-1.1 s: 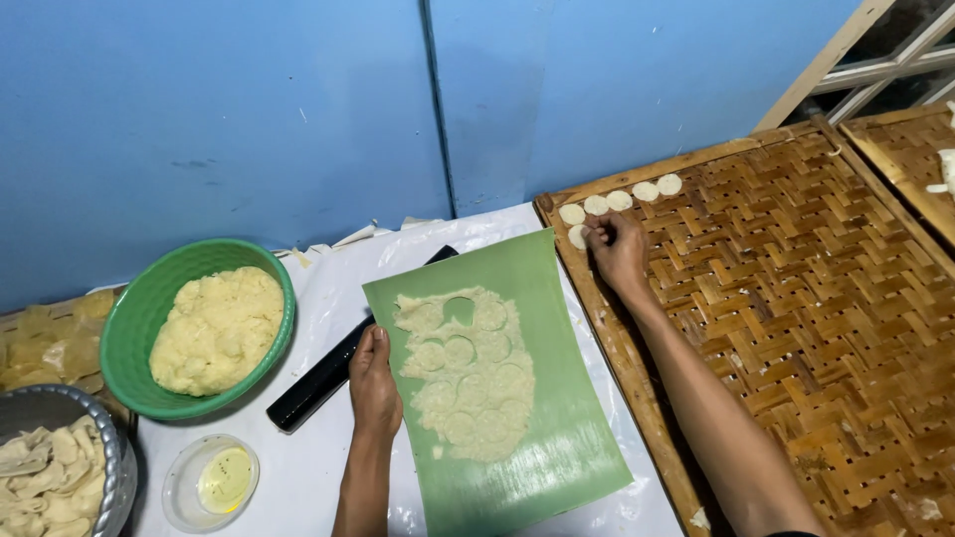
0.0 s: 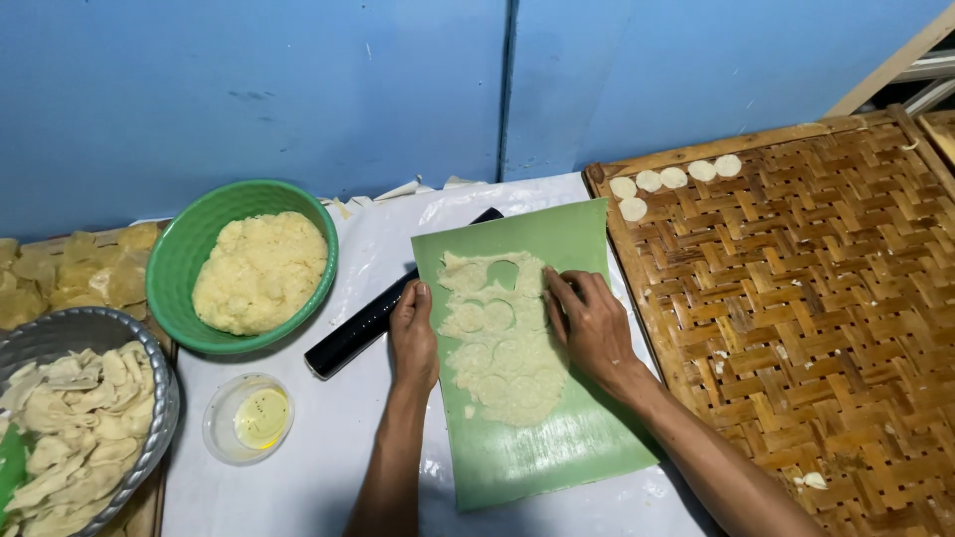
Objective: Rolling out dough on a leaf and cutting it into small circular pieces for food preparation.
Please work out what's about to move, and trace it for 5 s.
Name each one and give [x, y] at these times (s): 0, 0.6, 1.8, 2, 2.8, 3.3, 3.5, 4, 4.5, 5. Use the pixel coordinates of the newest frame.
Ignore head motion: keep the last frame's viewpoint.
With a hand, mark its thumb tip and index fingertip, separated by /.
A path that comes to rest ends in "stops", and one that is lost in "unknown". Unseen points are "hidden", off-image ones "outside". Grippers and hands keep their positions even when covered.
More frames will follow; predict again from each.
small round dough disc: [533, 279] [531, 278] [605, 261] [637, 231] [661, 199] stops
small round dough disc: [531, 313] [531, 313] [531, 313] [531, 313] [531, 313] [531, 313] [536, 312] [545, 312] [573, 306] [662, 229]
right hand: [547, 298]/[545, 281] [537, 302]/[539, 289] [616, 260]/[614, 247] [639, 235]/[639, 222] [643, 224]/[652, 202] [543, 321]/[538, 310] [547, 318]/[542, 310] [561, 314]/[554, 306] [585, 309]/[574, 297] [679, 227]/[673, 218]

